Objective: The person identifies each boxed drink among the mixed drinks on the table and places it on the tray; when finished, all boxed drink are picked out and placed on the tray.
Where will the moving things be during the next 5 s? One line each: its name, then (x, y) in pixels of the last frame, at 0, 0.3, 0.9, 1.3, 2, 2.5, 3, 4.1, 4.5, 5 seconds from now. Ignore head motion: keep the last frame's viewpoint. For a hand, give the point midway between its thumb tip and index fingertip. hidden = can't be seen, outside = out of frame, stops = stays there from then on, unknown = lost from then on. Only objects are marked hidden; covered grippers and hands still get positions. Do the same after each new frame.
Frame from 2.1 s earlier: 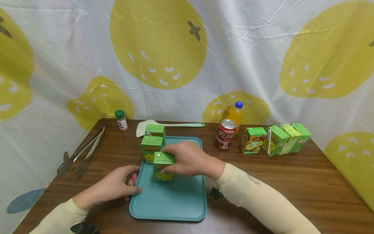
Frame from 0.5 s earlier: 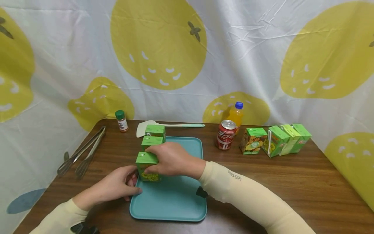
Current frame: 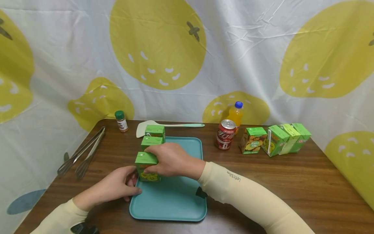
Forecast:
left hand: (148, 180) (147, 180) (146, 184) (144, 190) (144, 193) stops
right hand: (150, 161) (150, 160) (150, 161) (150, 160) (175, 156) (209, 146) (241, 129) (250, 132) (249, 133) (250, 136)

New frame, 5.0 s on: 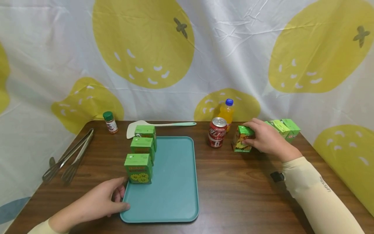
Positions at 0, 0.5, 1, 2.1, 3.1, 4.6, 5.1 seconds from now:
green drink carton with brown print: (244, 139) (244, 140) (243, 142) (217, 146) (187, 140) (174, 138) (174, 138)
right hand: (241, 133) (242, 136) (240, 138) (216, 141) (186, 134) (172, 131) (172, 131)

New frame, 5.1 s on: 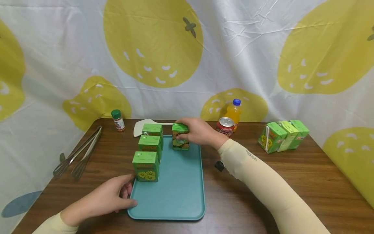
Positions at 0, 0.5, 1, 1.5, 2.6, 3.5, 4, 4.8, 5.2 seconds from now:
right hand: (178, 130) (179, 129) (185, 127) (198, 125) (240, 123) (264, 126) (272, 129) (269, 130) (268, 129)

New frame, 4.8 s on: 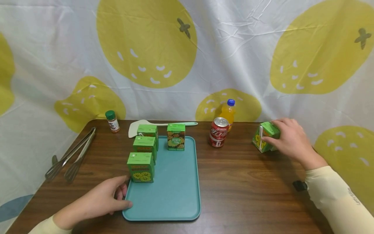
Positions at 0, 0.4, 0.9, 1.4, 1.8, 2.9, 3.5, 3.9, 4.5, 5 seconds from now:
green flower drink carton with straw: (266, 137) (264, 137) (263, 137) (263, 137) (261, 137) (260, 137) (258, 138) (252, 141) (238, 144) (227, 147)
right hand: (263, 129) (262, 129) (263, 132) (263, 134) (259, 130) (257, 131) (255, 131) (249, 132) (236, 137) (225, 139)

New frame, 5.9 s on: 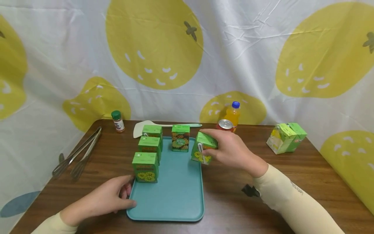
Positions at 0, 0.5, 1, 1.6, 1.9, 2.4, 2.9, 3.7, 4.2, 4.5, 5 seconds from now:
green flower drink carton with straw: (203, 148) (193, 150) (184, 150) (180, 150) stops
right hand: (202, 141) (192, 142) (183, 143) (178, 143) (177, 144) (177, 144) (178, 143) (188, 142) (207, 137) (224, 132) (249, 127)

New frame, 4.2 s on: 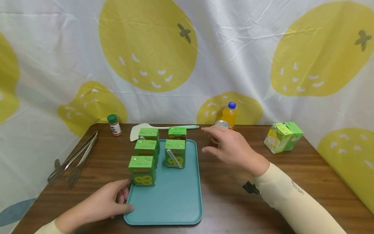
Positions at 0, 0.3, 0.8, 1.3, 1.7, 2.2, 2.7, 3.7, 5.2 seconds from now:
right hand: (204, 139) (220, 133) (246, 127) (263, 123) (272, 125) (276, 130) (276, 136) (275, 135) (271, 133)

